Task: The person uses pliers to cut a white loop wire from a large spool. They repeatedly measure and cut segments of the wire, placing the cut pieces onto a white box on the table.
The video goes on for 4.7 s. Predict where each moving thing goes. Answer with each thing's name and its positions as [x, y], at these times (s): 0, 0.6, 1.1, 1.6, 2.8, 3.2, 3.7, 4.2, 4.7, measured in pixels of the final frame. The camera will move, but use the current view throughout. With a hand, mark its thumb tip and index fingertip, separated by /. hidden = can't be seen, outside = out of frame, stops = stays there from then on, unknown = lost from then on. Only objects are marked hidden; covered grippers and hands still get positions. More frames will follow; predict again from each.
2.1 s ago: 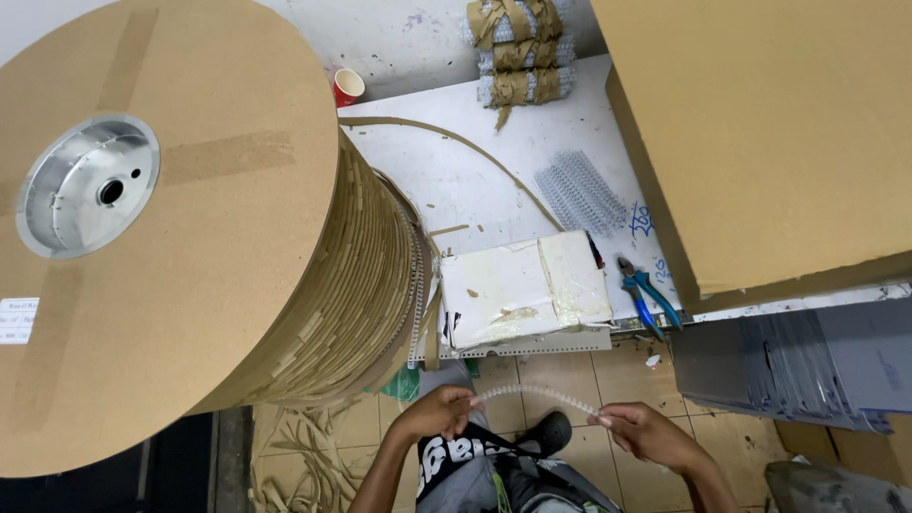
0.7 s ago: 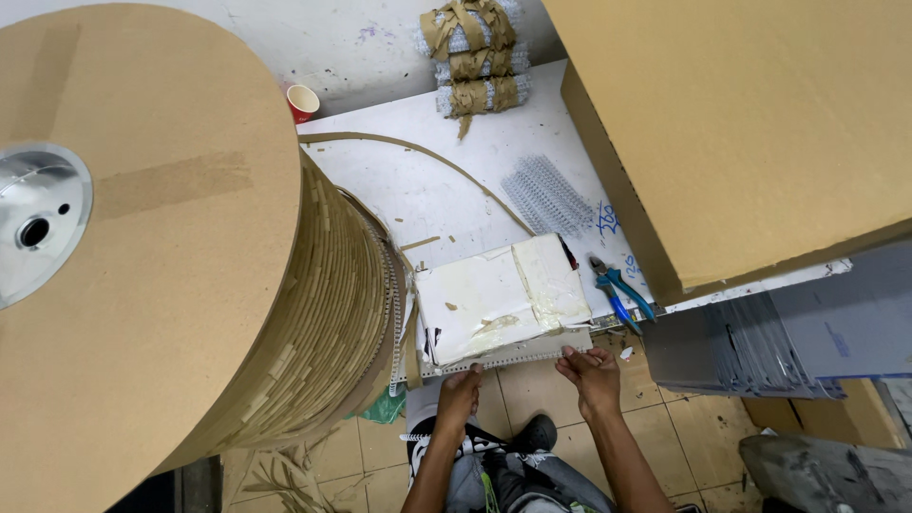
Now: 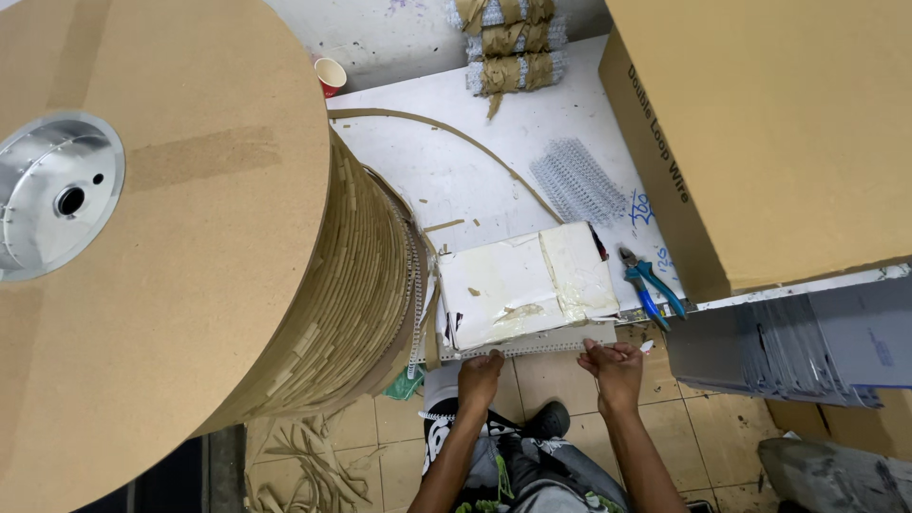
blue-handled cutting pliers: [644, 276] [649, 281] [525, 376] [524, 382] [567, 381] [612, 357] [609, 359] [520, 374] [586, 370]
long white loop wire strand: [520, 352] [498, 368] [497, 370] [500, 381] [461, 409] [527, 370] [524, 349] [498, 377] [498, 398]
left hand: [498, 355]/[501, 369] [499, 359]/[504, 363] [502, 362]/[499, 368] [510, 350]/[509, 361] [552, 350]/[565, 383] [510, 399]/[501, 413] [498, 351]/[496, 374] [497, 359]/[506, 364] [509, 355]/[507, 358]
right hand: [592, 338]/[618, 345] [637, 310]/[652, 290] [531, 394]/[520, 387] [512, 389]/[523, 400] [537, 391]/[542, 399] [588, 344]/[592, 352] [586, 344]/[595, 356] [517, 387]/[518, 381] [564, 355]/[563, 370]

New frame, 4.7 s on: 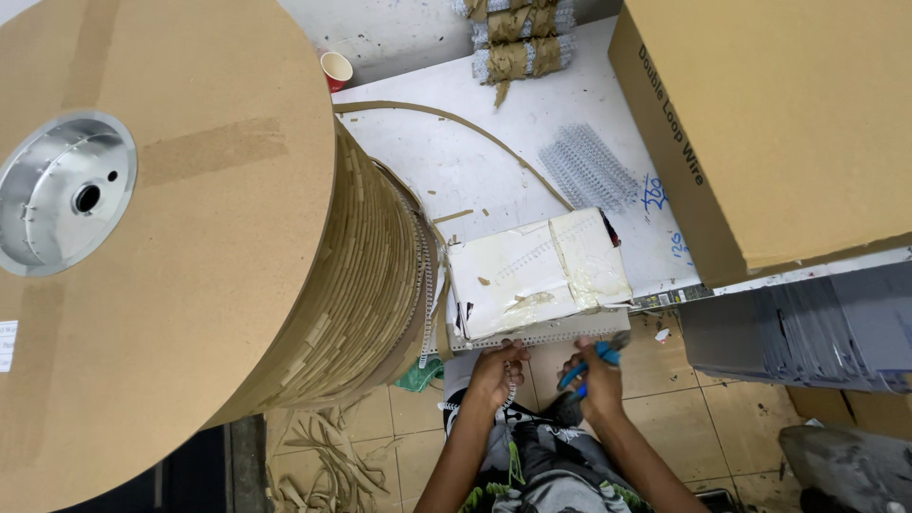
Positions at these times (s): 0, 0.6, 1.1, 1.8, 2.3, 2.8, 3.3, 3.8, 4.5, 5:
blue-handled cutting pliers: [598, 356] [647, 348] [568, 360] [630, 343] [631, 344] [534, 358] [532, 361] [621, 347] [630, 344] [624, 283]
long white loop wire strand: [510, 385] [517, 378] [468, 385] [533, 344] [535, 338] [507, 369] [509, 375] [507, 380] [511, 380] [492, 325]
short white loop wire piece: [551, 339] [577, 344] [538, 253] [538, 253] [538, 253] [538, 253] [538, 253] [538, 253] [538, 253] hidden
short white loop wire piece: hidden hidden hidden hidden hidden hidden hidden [557, 335] [560, 337] [549, 281]
left hand: [520, 342]/[519, 345] [532, 350]/[538, 349] [545, 329]/[567, 352] [511, 363]/[503, 381] [507, 343]/[508, 360] [511, 348]/[519, 349] [516, 340]/[519, 352] [519, 338]/[523, 347] [521, 349]/[522, 349] [517, 304]/[511, 288]
right hand: [576, 342]/[575, 357] [625, 330]/[623, 338] [543, 374]/[549, 379] [605, 326]/[614, 332] [609, 327]/[614, 338] [529, 372]/[531, 358] [523, 374]/[529, 372] [603, 328]/[600, 336] [609, 332]/[610, 336] [595, 285]/[592, 275]

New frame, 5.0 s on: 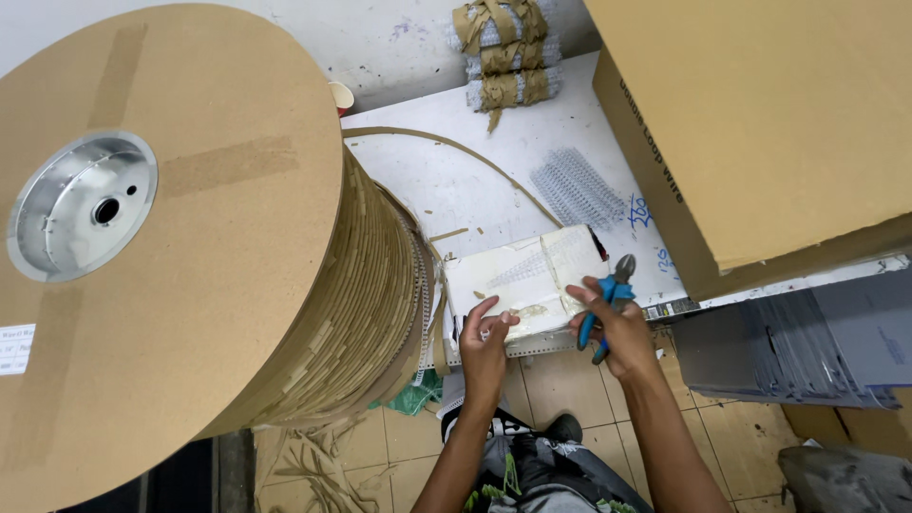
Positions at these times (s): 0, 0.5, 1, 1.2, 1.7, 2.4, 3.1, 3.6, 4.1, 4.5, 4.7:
blue-handled cutting pliers: [611, 292] [602, 358] [619, 353] [618, 352] [540, 379] [573, 372] [617, 355] [634, 302] [599, 362] [619, 353] [616, 352]
long white loop wire strand: [487, 335] [545, 372] [530, 356] [527, 353] [506, 363] [508, 392] [509, 389] [437, 417] [550, 375] [528, 364] [528, 352]
short white loop wire piece: [542, 295] [529, 270] hidden hidden hidden hidden hidden hidden hidden hidden hidden
short white loop wire piece: hidden hidden hidden hidden hidden [539, 351] [555, 348] [549, 303] [532, 277] hidden hidden
left hand: [511, 314]/[504, 299] [547, 392]/[537, 401] [496, 370]/[493, 391] [500, 355]/[497, 381] [509, 359]/[514, 369] [514, 356]/[516, 357] [515, 352]/[509, 357] [505, 317]/[489, 291] [554, 390]/[548, 409] [502, 387]/[499, 400] [494, 361]/[491, 383]
right hand: [583, 294]/[581, 286] [575, 352]/[578, 358] [593, 340]/[605, 344] [590, 340]/[603, 345] [535, 389]/[536, 383] [549, 369]/[554, 377] [597, 337]/[597, 344] [606, 302]/[601, 293] [571, 357]/[577, 359] [591, 341]/[601, 348] [588, 340]/[599, 348]

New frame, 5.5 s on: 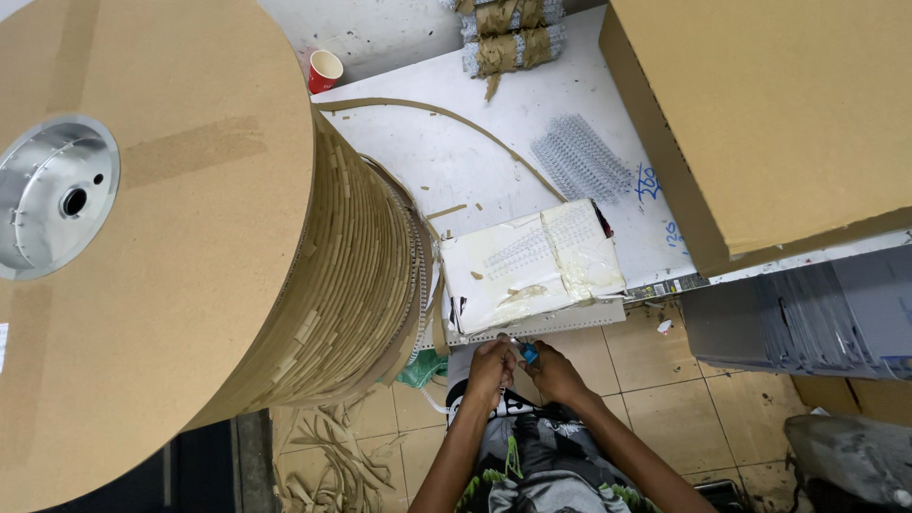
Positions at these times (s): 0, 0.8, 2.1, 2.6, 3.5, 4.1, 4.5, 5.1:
blue-handled cutting pliers: [527, 353] [621, 338] [588, 349] [622, 334] [578, 357] [604, 343] [602, 340] [620, 335]
long white loop wire strand: [507, 356] [512, 373] [422, 320] [527, 334] [409, 410] [538, 349] [534, 357] [533, 331]
short white loop wire piece: hidden [561, 330] [538, 253] hidden hidden hidden hidden hidden
left hand: [507, 341]/[516, 345] [518, 335]/[517, 340] [556, 340]/[567, 368] [501, 344]/[500, 369] [545, 382]/[543, 407] [519, 370]/[519, 395] [512, 376]/[513, 392] [499, 335]/[499, 360]
right hand: [520, 361]/[527, 359] [601, 321]/[600, 328] [556, 351]/[561, 351] [596, 320]/[606, 326] [565, 342]/[555, 341] [586, 330]/[585, 332] [578, 325]/[583, 331] [600, 316]/[600, 325]

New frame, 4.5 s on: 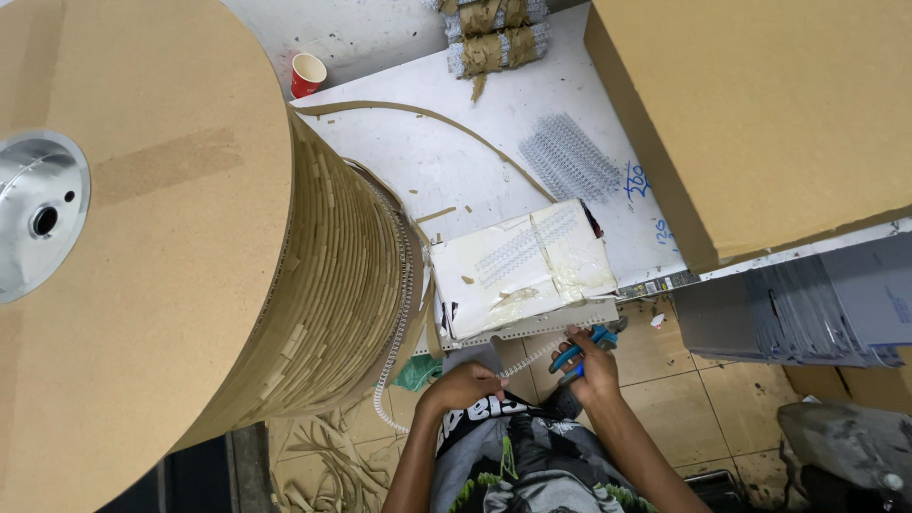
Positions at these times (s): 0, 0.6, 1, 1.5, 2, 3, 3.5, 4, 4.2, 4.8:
blue-handled cutting pliers: [594, 341] [612, 335] [615, 342] [609, 334] [619, 337] [530, 362] [525, 367] [607, 335] [609, 335] [638, 288]
long white loop wire strand: [527, 361] [525, 334] [526, 333] [529, 343] [531, 336] [499, 359] [502, 376] [505, 382] [501, 382] [487, 338]
short white loop wire piece: hidden hidden hidden hidden hidden hidden hidden [550, 330] [549, 331] [557, 310]
left hand: [505, 380]/[506, 396] [492, 339]/[493, 364] [496, 340]/[499, 362] [493, 350]/[492, 366] [495, 348]/[490, 368] [498, 345]/[506, 352] [510, 335]/[509, 352] [506, 335]/[503, 341] [507, 336]/[502, 341] [511, 326]/[512, 318]
right hand: [570, 326]/[575, 331] [592, 316]/[592, 325] [595, 323]/[593, 341] [585, 317]/[589, 327] [594, 323]/[602, 324] [533, 377]/[530, 360] [514, 375]/[525, 382] [596, 311]/[589, 325] [595, 310]/[591, 325] [613, 275]/[609, 273]

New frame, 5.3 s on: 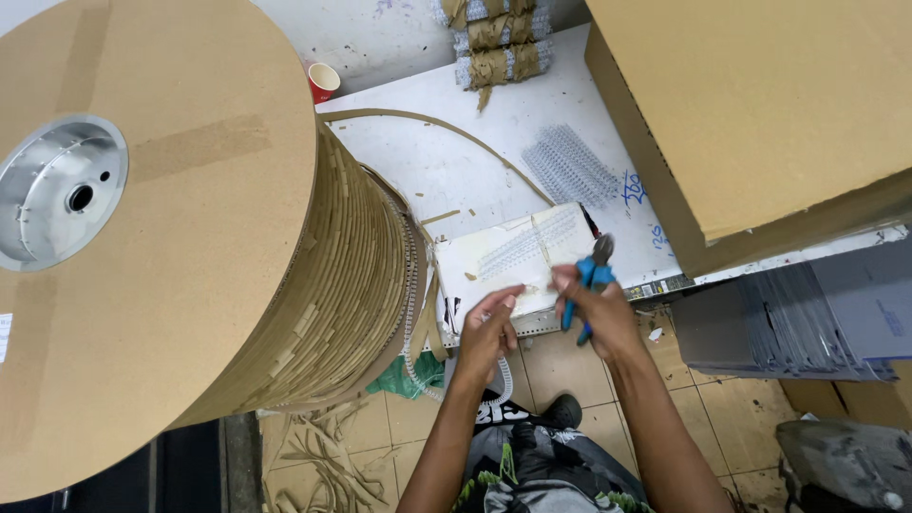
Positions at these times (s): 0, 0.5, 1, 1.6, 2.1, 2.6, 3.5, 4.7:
blue-handled cutting pliers: [591, 276] [609, 340] [612, 331] [528, 362] [521, 358] [605, 338] [635, 320] [612, 326]
long white loop wire strand: [506, 376] [543, 355] [524, 332] [500, 336] [498, 370] [500, 371] [493, 355] [531, 343]
short white loop wire piece: hidden hidden hidden hidden hidden [547, 331] [563, 327] [529, 254]
left hand: [508, 299]/[517, 290] [528, 386]/[524, 393] [497, 344]/[494, 362] [497, 336]/[505, 355] [503, 338]/[510, 345] [506, 336]/[505, 341] [514, 341]/[517, 335] [503, 355]/[503, 346]
right hand: [558, 282]/[555, 274] [583, 327]/[589, 330] [586, 316]/[597, 320] [519, 372]/[522, 367] [507, 363]/[517, 370] [590, 318]/[584, 328] [608, 310]/[618, 314] [590, 317]/[602, 320]

